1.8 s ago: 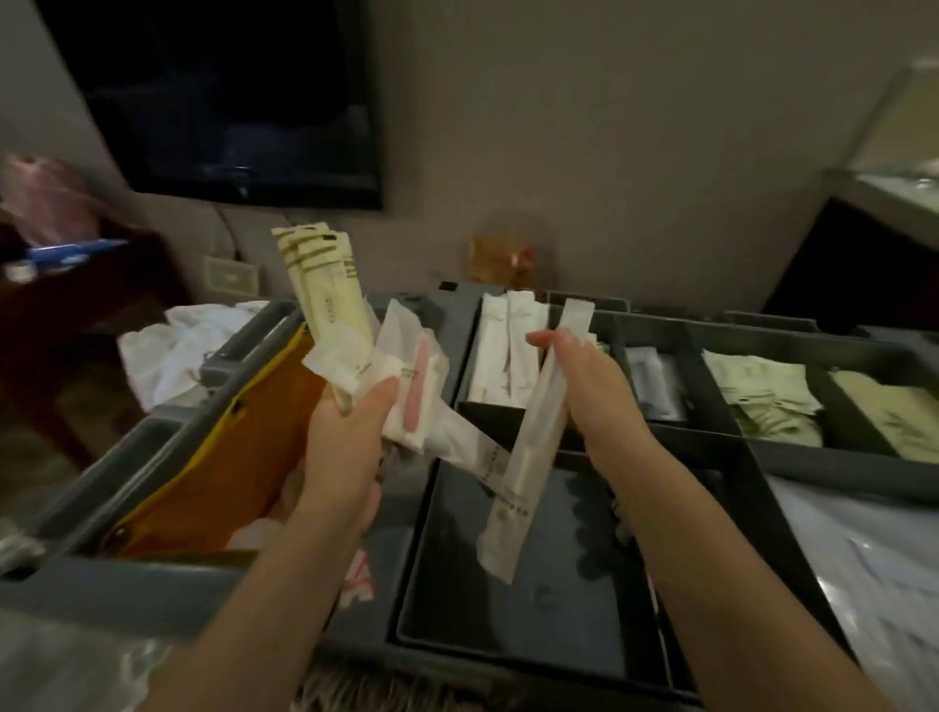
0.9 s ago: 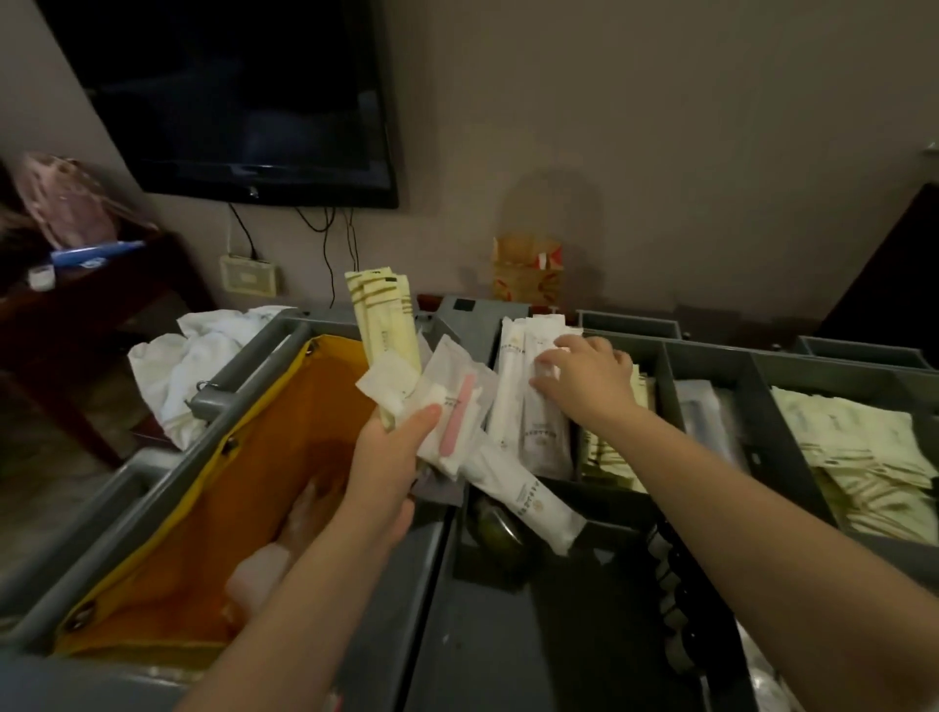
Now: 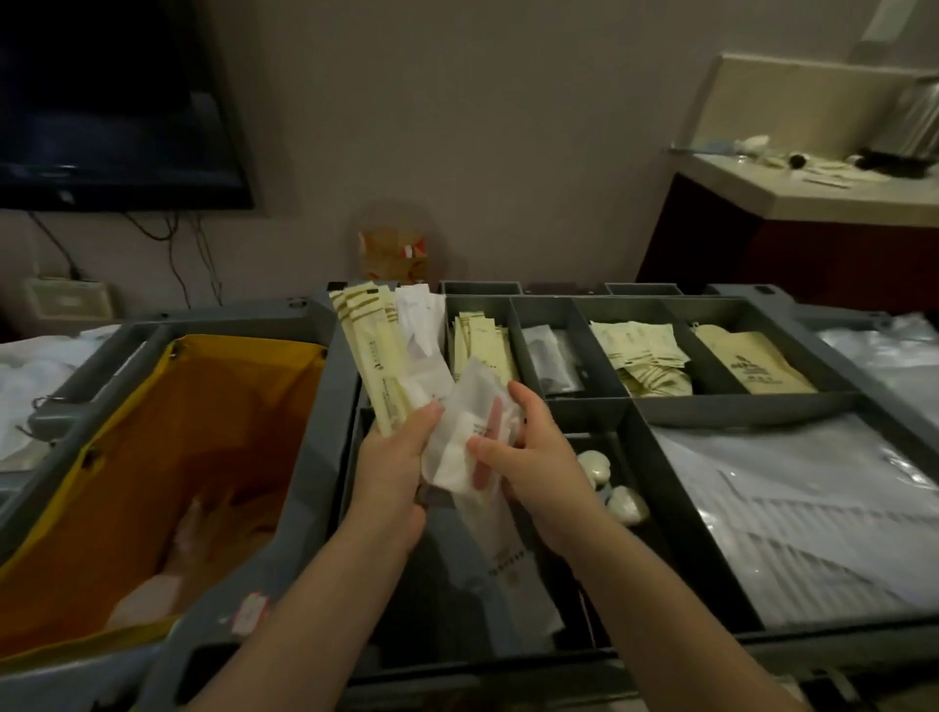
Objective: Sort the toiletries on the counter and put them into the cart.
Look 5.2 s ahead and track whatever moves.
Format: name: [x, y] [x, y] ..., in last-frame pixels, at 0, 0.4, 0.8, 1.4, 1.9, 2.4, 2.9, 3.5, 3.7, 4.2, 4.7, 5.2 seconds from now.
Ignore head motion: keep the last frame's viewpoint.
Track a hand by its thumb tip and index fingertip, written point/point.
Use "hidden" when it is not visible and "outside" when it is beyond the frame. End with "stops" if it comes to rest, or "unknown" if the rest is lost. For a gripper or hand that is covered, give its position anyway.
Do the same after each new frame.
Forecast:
long white toiletry packet: [484, 511] [518, 458] [543, 450] [557, 408] [404, 329] [414, 339] stops
clear packet with pink item: [475, 429] [567, 338] [557, 341] [542, 346] stops
frosted plastic toiletry packet: hidden [453, 451] [470, 451] [466, 395] [315, 417] [360, 386] [570, 356] [564, 340] stops
long yellow toiletry packet: [384, 352] [397, 352] [425, 350] [419, 335] [251, 362] [301, 335] [479, 366] [542, 400] [558, 387] [489, 344] [470, 357] [470, 357]
long yellow toiletry packet: [370, 360] [385, 358] [410, 356] [405, 341] [243, 370] [291, 338] [463, 361] [495, 388] [509, 375] [419, 381] [405, 358] [488, 336]
left hand: [441, 399]/[429, 384] [459, 382]/[427, 369] [487, 382]/[453, 373] [467, 369]/[441, 363] [310, 397]/[288, 378] [342, 367]/[318, 348] [496, 393]/[503, 373] [550, 416]/[530, 404] [557, 401]/[533, 392] [431, 388]/[447, 390] [409, 359]/[407, 355] [429, 365]/[444, 366]
right hand: [466, 437]/[510, 372] [576, 319]/[587, 294] [539, 331]/[528, 320] [536, 404]/[532, 394] [403, 310]/[405, 296] [371, 326]/[366, 335] [575, 336]/[569, 342] [553, 358]/[541, 360] [550, 391]/[547, 378] [483, 333]/[489, 342] [483, 325]/[489, 348] [491, 334]/[485, 341]

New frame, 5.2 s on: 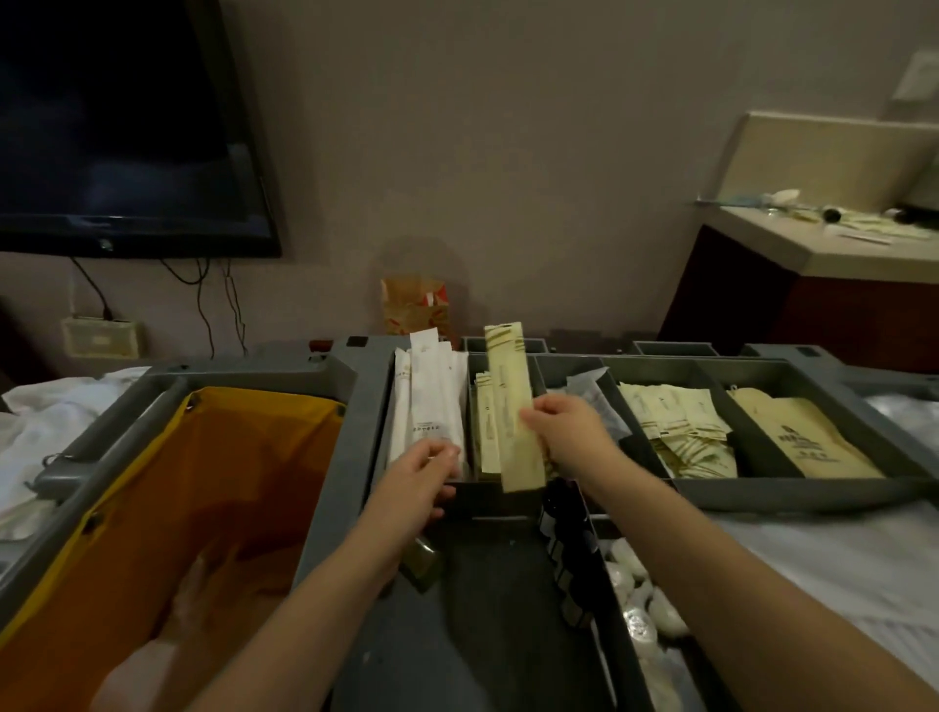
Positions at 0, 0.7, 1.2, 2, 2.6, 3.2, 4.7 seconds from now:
long yellow toiletry packet: [514, 408] [522, 428] [522, 428] hidden hidden hidden hidden
yellow striped sachet: hidden hidden hidden hidden hidden outside [839, 243]
left hand: [450, 443]/[466, 444] [451, 452]/[472, 454] outside outside outside outside [916, 232]/[858, 215]
right hand: [517, 407]/[510, 414] [614, 401]/[599, 401] outside outside outside outside [887, 235]/[850, 209]

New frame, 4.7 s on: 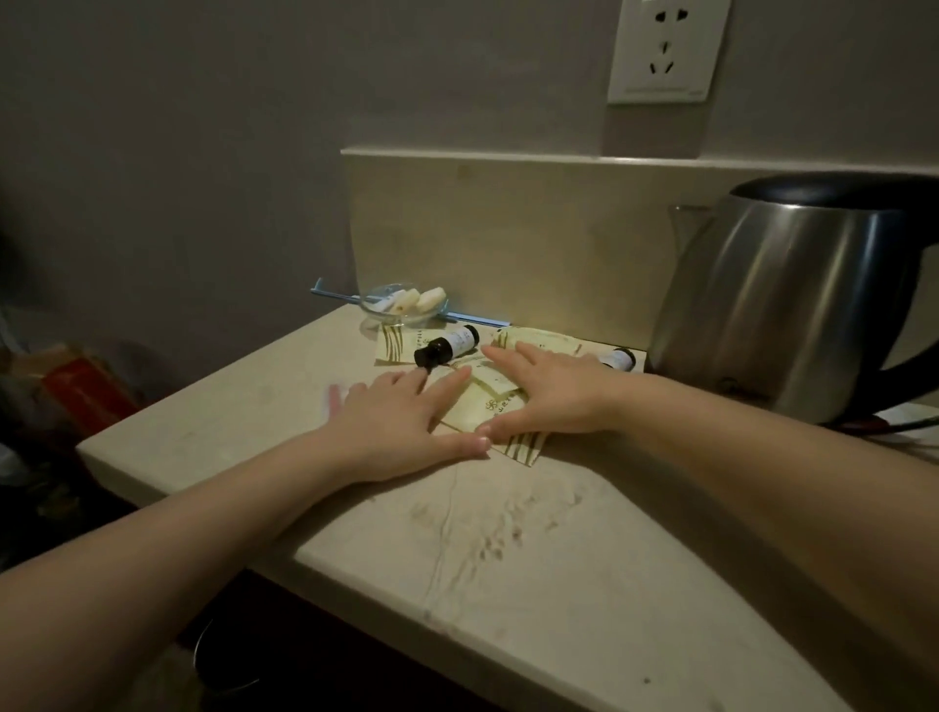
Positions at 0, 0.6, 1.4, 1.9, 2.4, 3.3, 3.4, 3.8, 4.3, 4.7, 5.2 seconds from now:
yellow striped sachet: hidden hidden hidden [622, 289] outside hidden hidden hidden hidden hidden hidden
yellow striped sachet: [491, 411] [486, 407] [484, 340] [506, 352] [722, 657] hidden hidden hidden hidden hidden hidden
clear cotton swab packet: [337, 399] [384, 405] [409, 341] [441, 331] hidden hidden hidden hidden hidden hidden hidden
left hand: [496, 441]/[471, 362] [438, 418]/[418, 376] [478, 331]/[479, 315] [541, 355]/[558, 338] [765, 679]/[697, 532] unknown
right hand: [474, 427]/[479, 343] [456, 423]/[463, 349] [477, 352]/[475, 318] [501, 408]/[512, 306] outside unknown

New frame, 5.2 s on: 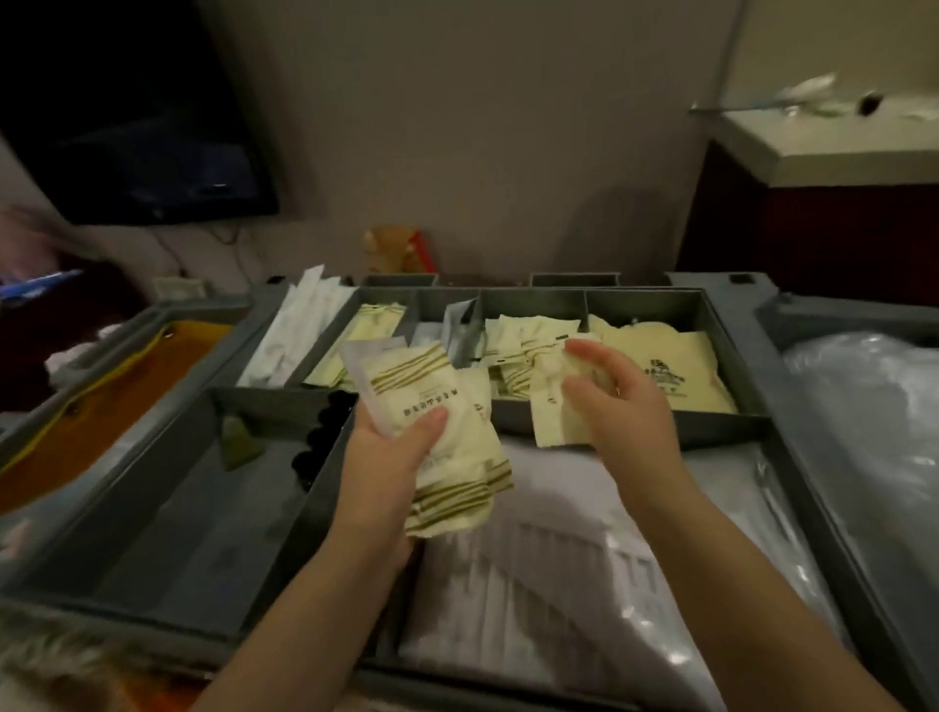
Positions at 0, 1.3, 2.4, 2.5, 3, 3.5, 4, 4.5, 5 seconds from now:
yellow striped sachet: [565, 391] [413, 324] hidden hidden hidden hidden hidden hidden hidden
yellow striped sachet: [433, 433] [218, 317] [270, 297] [270, 297] [270, 297] [270, 297] [270, 297] hidden hidden
small yellow striped sachet: hidden hidden [363, 355] [358, 353] [453, 324] [505, 337] [495, 331] stops
yellow striped sachet: hidden hidden [341, 391] [333, 393] [338, 355] [324, 345] [321, 337] [497, 315] [523, 310]
clear cotton swab packet: [367, 370] [331, 328] [342, 323] [339, 321] [340, 320] [317, 319] [328, 318] [356, 341] [365, 351]
left hand: [441, 410]/[420, 379] [361, 340]/[371, 332] [366, 348]/[367, 329] [362, 345]/[364, 328] [365, 356]/[362, 334] [350, 346]/[342, 324] [346, 333]/[351, 323] [353, 338]/[364, 339] [372, 356]/[375, 348]
right hand: [568, 374]/[563, 334] [331, 354]/[345, 316] [371, 342]/[389, 331] [343, 354]/[374, 329] [452, 326]/[475, 313] [501, 329]/[514, 303] [350, 357]/[368, 326] [519, 308]/[530, 302] [429, 341]/[428, 337]

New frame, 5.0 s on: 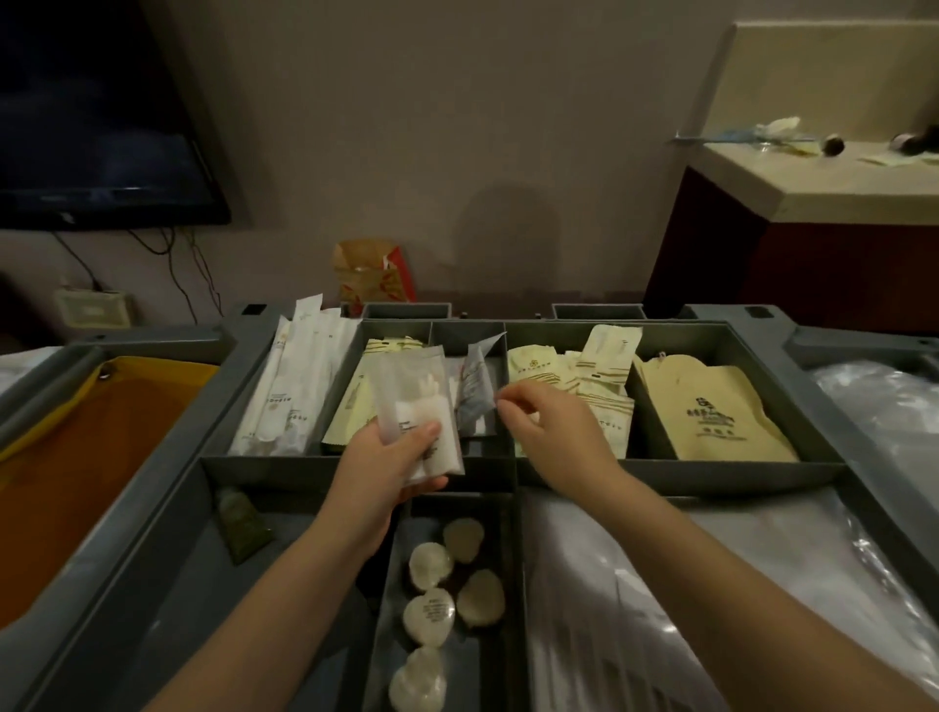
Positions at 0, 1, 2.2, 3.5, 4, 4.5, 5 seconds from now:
clear cotton swab packet: [417, 411] [478, 390] hidden hidden hidden hidden hidden
pale striped sachet: hidden hidden hidden hidden outside outside [936, 171]
left hand: [435, 420]/[431, 408] [431, 417]/[436, 402] outside outside outside outside [924, 150]/[868, 143]
right hand: [496, 397]/[488, 391] [560, 388]/[575, 364] outside outside outside outside [911, 161]/[873, 140]

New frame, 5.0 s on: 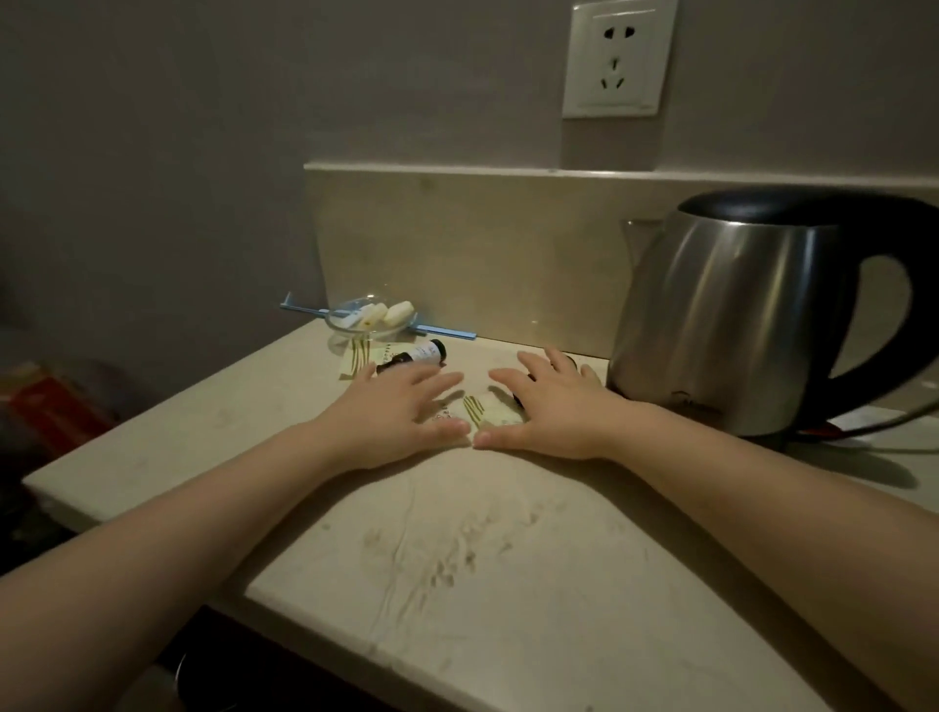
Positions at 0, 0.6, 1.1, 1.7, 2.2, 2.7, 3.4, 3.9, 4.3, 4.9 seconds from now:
pale striped sachet: [448, 411] [408, 426] [441, 397] [418, 362] [350, 393] [296, 381] [312, 394] outside hidden hidden
pale striped sachet: [553, 460] [548, 473] [521, 460] [435, 424] [365, 438] [324, 418] [335, 431] outside hidden hidden
yellow striped sachet: [367, 357] [367, 357] [367, 357] [367, 357] [369, 356] [370, 355] [422, 439] outside hidden hidden
small dark bottle with white label: [546, 379] hidden hidden [505, 402] [349, 337] [285, 326] [299, 334] [195, 690] hidden hidden
small dark bottle with white label: [417, 357] [417, 357] [417, 357] [417, 357] [417, 357] [399, 373] [467, 438] outside hidden hidden
left hand: [478, 420]/[464, 373] [441, 430]/[421, 354] [479, 380]/[471, 365] [419, 363]/[449, 344] [365, 352]/[361, 373] [300, 334]/[306, 359] [318, 350]/[326, 367] outside unknown
right hand: [471, 434]/[485, 367] [452, 448]/[483, 417] [488, 396]/[502, 416] [500, 328]/[494, 360] [422, 310]/[426, 327] [349, 357]/[377, 331] [404, 473]/[447, 422] outside unknown

